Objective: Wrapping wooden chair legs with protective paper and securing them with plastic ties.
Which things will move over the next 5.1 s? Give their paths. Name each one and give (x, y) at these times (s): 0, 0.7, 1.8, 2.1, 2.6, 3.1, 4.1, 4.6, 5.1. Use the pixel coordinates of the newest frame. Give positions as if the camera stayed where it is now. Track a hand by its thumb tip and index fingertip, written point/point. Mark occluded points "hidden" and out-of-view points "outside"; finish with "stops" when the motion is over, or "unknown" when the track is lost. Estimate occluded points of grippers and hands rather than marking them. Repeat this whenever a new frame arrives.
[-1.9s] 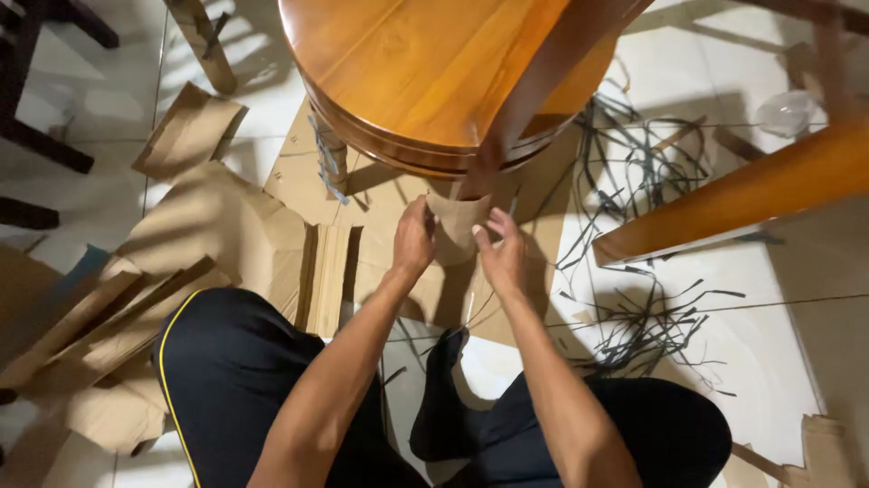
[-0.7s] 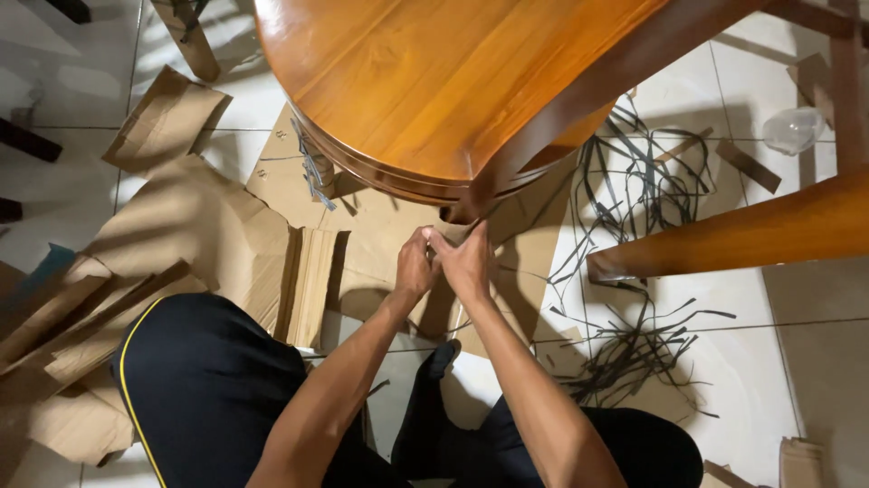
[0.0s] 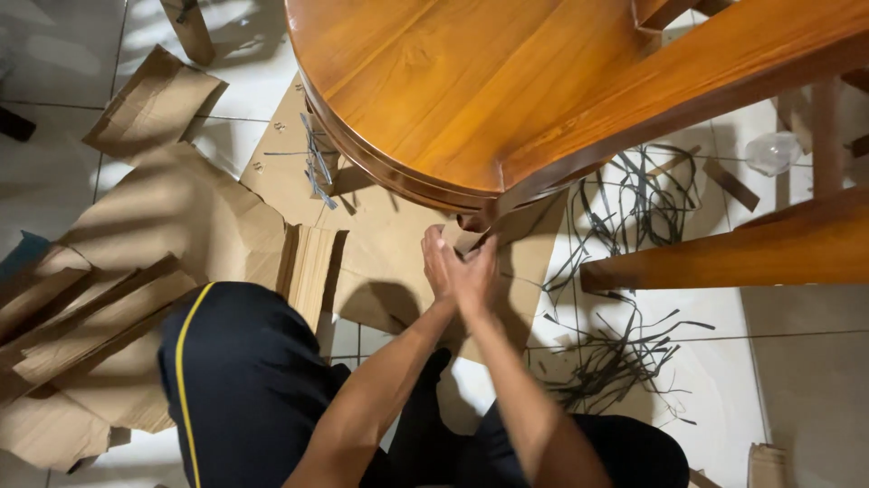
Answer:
brown cardboard wrapping piece: (462, 240) (473, 238) (470, 234) (473, 238) (494, 256) (495, 259) (502, 261) (476, 243) (481, 237)
gray plastic tie: hidden hidden hidden hidden hidden hidden (685, 361) (639, 351) (505, 233)
left hand: (469, 253)/(445, 235) (464, 241)/(454, 234) (461, 240)/(455, 208) (503, 235)/(475, 218) (484, 229)/(465, 214) (479, 231)/(465, 213) (494, 233)/(473, 216) (489, 221)/(457, 201) (493, 238)/(467, 209)
right hand: (444, 249)/(478, 232) (442, 243)/(461, 231) (448, 229)/(455, 221) (469, 236)/(470, 233) (778, 410)/(771, 390) (642, 359)/(643, 353) (661, 344)/(664, 340) (626, 349)/(624, 345) (503, 227)/(499, 228)

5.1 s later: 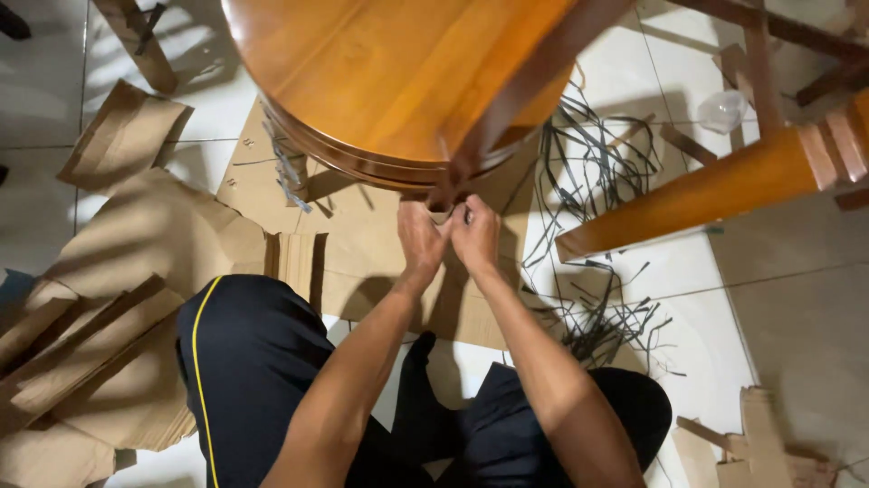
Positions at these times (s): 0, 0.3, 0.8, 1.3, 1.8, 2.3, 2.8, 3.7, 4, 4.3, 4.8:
gray plastic tie: (466, 214) (455, 219) (429, 229) (399, 202) (391, 219) (399, 229) (424, 256) (436, 252) (439, 250) (443, 247) (442, 235)
left hand: (456, 221)/(429, 197) (446, 227)/(427, 192) (448, 233)/(426, 217) (407, 206)/(418, 202) (420, 203)/(417, 201) (420, 217)/(420, 208) (426, 244)/(426, 232) (440, 291)/(444, 285) (451, 311)/(454, 306) (429, 283)/(435, 283) (449, 230)/(454, 229)
right hand: (463, 209)/(459, 210) (434, 233)/(449, 219) (424, 225)/(436, 215) (421, 223)/(432, 212) (446, 223)/(456, 211) (466, 238)/(451, 242) (465, 252)/(449, 254) (447, 260)/(435, 263) (452, 262)/(439, 269) (453, 260)/(443, 270) (454, 258)/(445, 266)

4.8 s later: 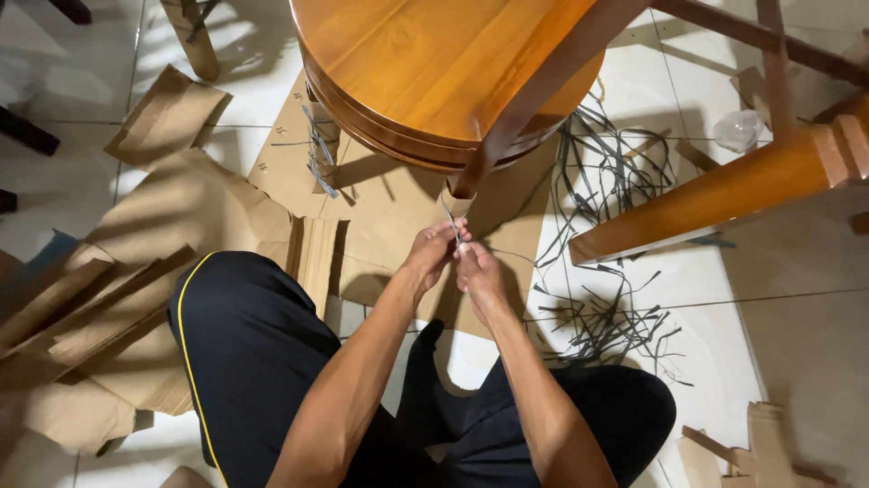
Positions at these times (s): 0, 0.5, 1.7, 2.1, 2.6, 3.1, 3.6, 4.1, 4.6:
left hand: (460, 223)/(464, 223) (449, 226)/(454, 222) (449, 222)/(442, 223) (450, 223)/(442, 223) (451, 226)/(444, 227) (439, 215)/(435, 220) (437, 220)/(433, 226) (442, 222)/(437, 227) (447, 215)/(440, 220)
right hand: (465, 247)/(456, 254) (469, 258)/(466, 257) (463, 227)/(465, 217) (450, 220)/(457, 214) (484, 223)/(481, 221) (504, 191)/(502, 188) (502, 199)/(503, 200) (471, 212)/(478, 206) (479, 200)/(478, 207)

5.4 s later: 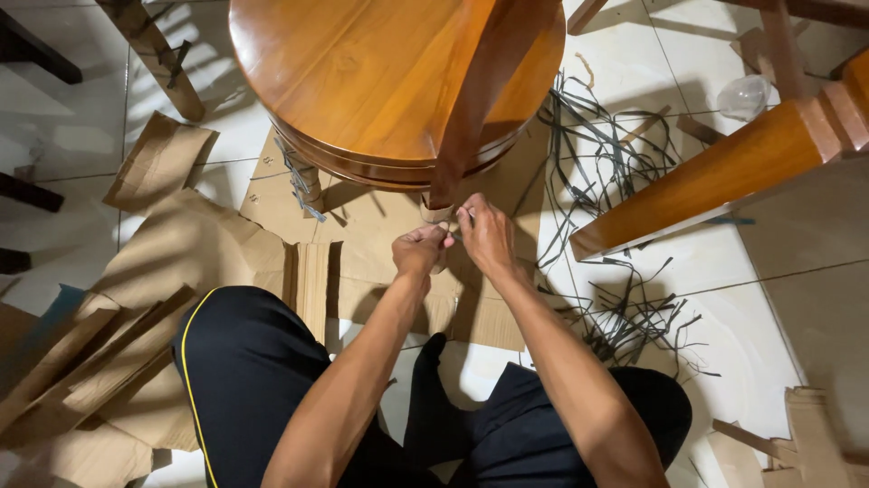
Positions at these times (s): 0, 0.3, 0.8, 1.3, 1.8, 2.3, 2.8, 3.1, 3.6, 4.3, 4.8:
left hand: (444, 230)/(443, 228) (440, 227)/(443, 228) (443, 231)/(438, 230) (440, 237)/(438, 234) (434, 239)/(431, 238) (434, 240)/(431, 241) (426, 237)/(424, 236) (436, 235)/(429, 236) (434, 236)/(428, 239) (440, 308)/(431, 296) (433, 315)/(426, 304)
right hand: (463, 212)/(465, 214) (453, 242)/(448, 240) (450, 235)/(451, 231) (447, 230)/(442, 232) (446, 231)/(441, 230) (449, 230)/(444, 231) (461, 223)/(458, 224) (466, 222)/(460, 225) (465, 227)/(460, 227) (531, 327)/(541, 321) (580, 338)/(601, 326)

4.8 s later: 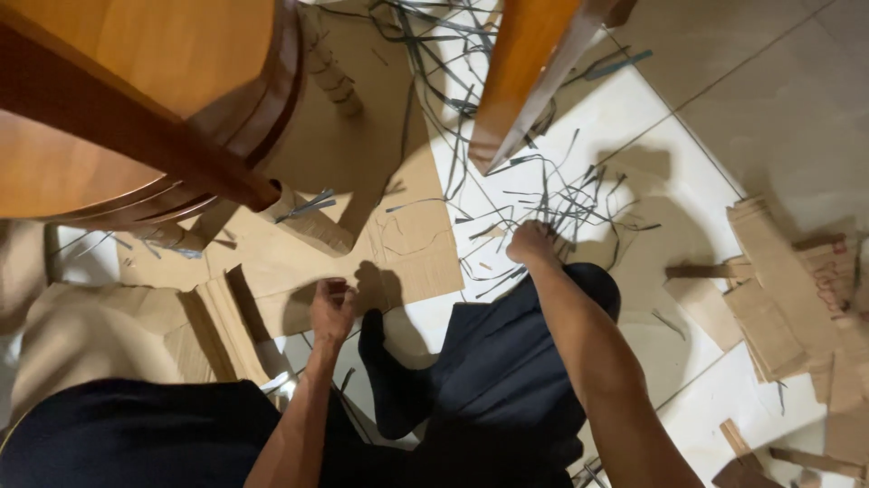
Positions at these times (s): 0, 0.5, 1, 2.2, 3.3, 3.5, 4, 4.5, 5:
gray plastic tie: hidden (530, 193) (447, 257) (261, 228) (599, 195) hidden hidden hidden hidden
left hand: (352, 290)/(343, 282) (351, 284)/(340, 277) (315, 214)/(279, 207) (300, 234)/(276, 208) (348, 265)/(307, 242) (361, 283)/(324, 259) (376, 294)/(343, 270) (396, 312)/(361, 281) (399, 329)/(376, 298)
right hand: (516, 246)/(534, 226) (524, 205)/(530, 188) (441, 252)/(437, 244) (289, 232)/(318, 228) (597, 202)/(593, 204) (596, 203)/(592, 204) (598, 214)/(609, 210) (546, 214)/(540, 200) (544, 219)/(541, 210)

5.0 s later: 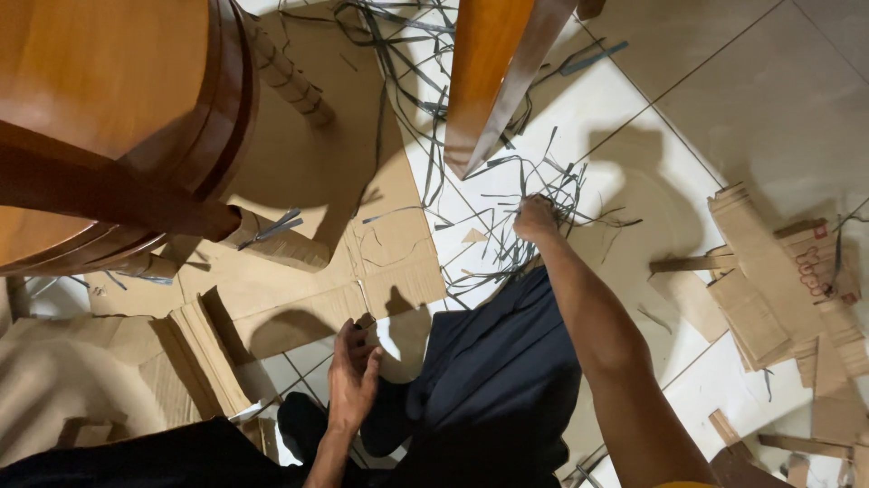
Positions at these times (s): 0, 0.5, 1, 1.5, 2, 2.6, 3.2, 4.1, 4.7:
gray plastic tie: (540, 198) (564, 177) (581, 180) (497, 212) (418, 237) (301, 263) (263, 240) (301, 230) (286, 278)
left hand: (378, 354)/(352, 322) (383, 354)/(358, 321) (381, 356)/(356, 321) (386, 352)/(358, 321) (299, 255)/(248, 248) (271, 240)/(262, 222) (236, 223)/(253, 215) (258, 255)/(254, 249) (271, 293)/(274, 283)
right hand: (525, 220)/(523, 210) (551, 193)/(550, 186) (592, 180)/(589, 186) (491, 212)/(489, 210) (431, 259)/(419, 254) (274, 241)/(299, 214) (263, 243)/(311, 226) (317, 233)/(313, 229) (300, 244)/(297, 237)

